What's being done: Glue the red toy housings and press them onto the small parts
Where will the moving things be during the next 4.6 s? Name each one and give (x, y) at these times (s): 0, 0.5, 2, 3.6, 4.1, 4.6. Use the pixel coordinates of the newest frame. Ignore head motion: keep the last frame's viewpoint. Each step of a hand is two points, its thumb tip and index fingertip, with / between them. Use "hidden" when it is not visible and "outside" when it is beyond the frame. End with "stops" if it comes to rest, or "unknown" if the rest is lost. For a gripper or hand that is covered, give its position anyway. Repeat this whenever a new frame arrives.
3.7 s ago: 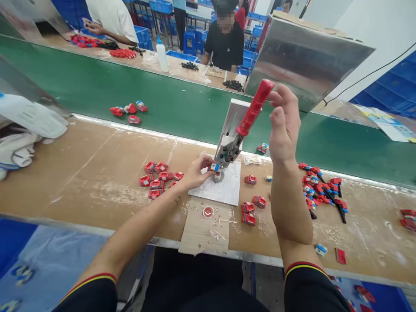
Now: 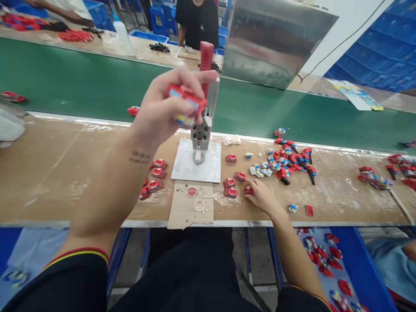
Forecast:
red press lever handle: (206, 68) (209, 74) (195, 154) stops
red toy housing with blue-white insert: (187, 101) (183, 157) (196, 153) hidden hidden (196, 153)
red toy housing: (249, 190) (237, 189) (237, 189) hidden hidden hidden
red toy housing: hidden hidden hidden (132, 210) (144, 207) (142, 212)
left hand: (185, 105)/(191, 102) (189, 165)/(183, 144) (193, 156)/(194, 145) (126, 210)/(133, 205) (145, 202)/(147, 197) (144, 216)/(143, 205)
right hand: (247, 194)/(242, 182) (200, 90)/(216, 49) (212, 173)/(214, 165) unknown

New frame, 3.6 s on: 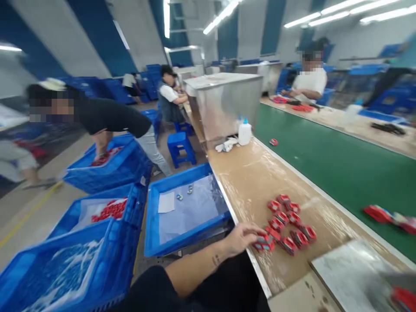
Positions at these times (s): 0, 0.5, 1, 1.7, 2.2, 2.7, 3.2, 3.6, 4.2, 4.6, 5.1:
red toy housing: (263, 243) (266, 248) (272, 258) outside outside outside outside outside outside outside outside
left hand: (262, 239)/(265, 239) (271, 246)/(275, 245) (274, 267)/(275, 253) outside outside outside outside outside outside outside outside

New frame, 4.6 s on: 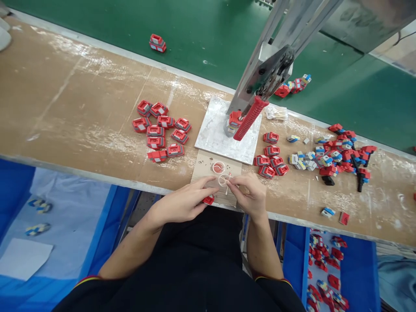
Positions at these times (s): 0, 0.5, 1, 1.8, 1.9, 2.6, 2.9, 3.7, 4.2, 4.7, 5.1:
red toy housing: (208, 200) (202, 203) (203, 202) (193, 191) (190, 189) (197, 202) (196, 203) (190, 200) (198, 200) stops
thin wooden glue swab: (226, 179) (220, 207) (211, 210) (228, 181) (227, 182) (204, 208) (200, 210) (230, 183) (217, 208) (208, 210) (213, 203)
left hand: (203, 202)/(220, 191) (210, 208)/(208, 198) (208, 207)/(208, 199) (197, 199)/(192, 183) (191, 195)/(192, 177) (192, 182)/(205, 197) (191, 182)/(206, 199) (185, 181)/(198, 197) (192, 177)/(206, 196) (186, 179)/(205, 198) (187, 178)/(204, 198)
right hand: (230, 182)/(230, 186) (230, 208)/(236, 213) (219, 208)/(224, 214) (226, 179)/(226, 184) (225, 180)/(224, 184) (212, 209)/(216, 214) (208, 211)/(211, 216) (232, 183)/(234, 188) (228, 209)/(234, 214) (217, 209)/(222, 216) (226, 201)/(231, 208)

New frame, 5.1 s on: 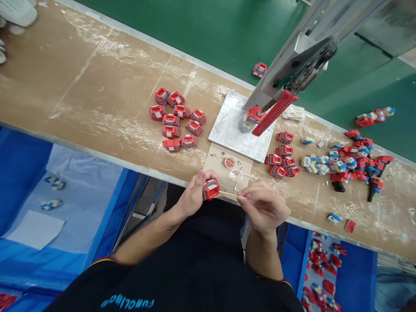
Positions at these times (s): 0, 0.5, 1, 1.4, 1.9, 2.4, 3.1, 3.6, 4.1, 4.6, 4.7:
red toy housing: (211, 189) (209, 186) (211, 188) (210, 186) (194, 174) (202, 178) (224, 191) (225, 194) (220, 158) (224, 157) (231, 169)
red toy housing: (260, 70) (260, 70) (260, 70) (260, 70) (260, 70) (260, 70) (260, 70) (260, 70) (327, 91) (379, 123) (347, 197)
thin wooden glue swab: (228, 194) (239, 178) (227, 189) (248, 186) hidden hidden hidden hidden hidden hidden hidden
small blue, white and yellow toy part: hidden hidden hidden hidden hidden (311, 150) (249, 208) (232, 201) (219, 168) (228, 171) (234, 183)
left hand: (204, 167)/(216, 189) (202, 165)/(213, 186) (210, 163)/(216, 187) (206, 163)/(214, 183) (190, 167)/(198, 164) (209, 186)/(200, 172) (231, 206)/(235, 188) (238, 207)/(239, 188) (221, 169)/(222, 157) (230, 182)/(225, 150) (236, 197)/(233, 165)
right hand: (241, 194)/(247, 201) (242, 177)/(243, 183) (234, 191)/(238, 199) (249, 185)/(253, 193) (299, 169)/(301, 165) (303, 162)/(304, 156) (237, 206)/(246, 205) (234, 198)/(228, 205) (325, 97)/(327, 95) (306, 124)/(310, 111) (277, 161)/(287, 133)

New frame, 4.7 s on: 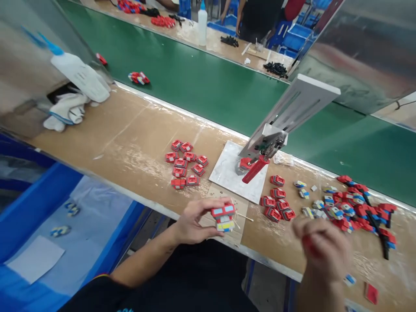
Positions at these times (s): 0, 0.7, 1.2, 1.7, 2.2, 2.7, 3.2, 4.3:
red press lever handle: (255, 170) (255, 170) (255, 171) (337, 112) (328, 81) (328, 81) (328, 81) (263, 181)
red toy housing with blue-white insert: (246, 164) (246, 164) (246, 164) (246, 164) (246, 164) (290, 185) hidden (325, 161)
red toy housing: (223, 211) (218, 230) (204, 171) (242, 162) (238, 161) (236, 173) (212, 167) hidden
red toy housing: (312, 247) (254, 248) (259, 207) (333, 194) (270, 184) (305, 202) hidden (304, 232)
small blue, white and yellow toy part: (225, 225) (216, 242) hidden hidden hidden (228, 180) (210, 178) hidden
left hand: (225, 239)/(225, 208) (211, 247)/(213, 214) (215, 176)/(204, 164) (246, 170)/(248, 163) (244, 170)/(245, 164) (236, 178)/(238, 168) (213, 171)/(211, 161) unknown
right hand: (264, 205)/(273, 180) (223, 247)/(234, 213) (239, 200)/(241, 185) (350, 162)/(356, 86) (250, 176)/(258, 164) (294, 180)/(284, 180) unknown

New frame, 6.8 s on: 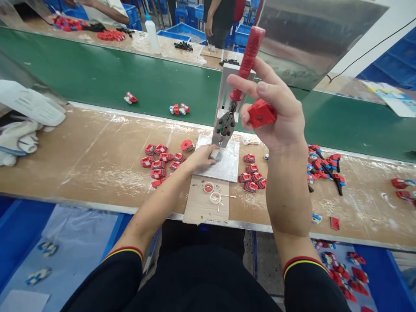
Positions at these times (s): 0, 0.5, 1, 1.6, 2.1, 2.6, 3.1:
red toy housing: (187, 146) (187, 146) (187, 146) (187, 146) (211, 150) (218, 147) (215, 142)
red toy housing: (262, 114) (259, 112) (257, 111) (259, 109) (261, 111) (260, 115) (254, 149)
left hand: (214, 162)/(221, 151) (222, 163)/(227, 152) (218, 163)/(224, 147) (189, 155)/(186, 146) (214, 156)/(213, 148) (221, 152)/(219, 142) (220, 148)/(220, 136)

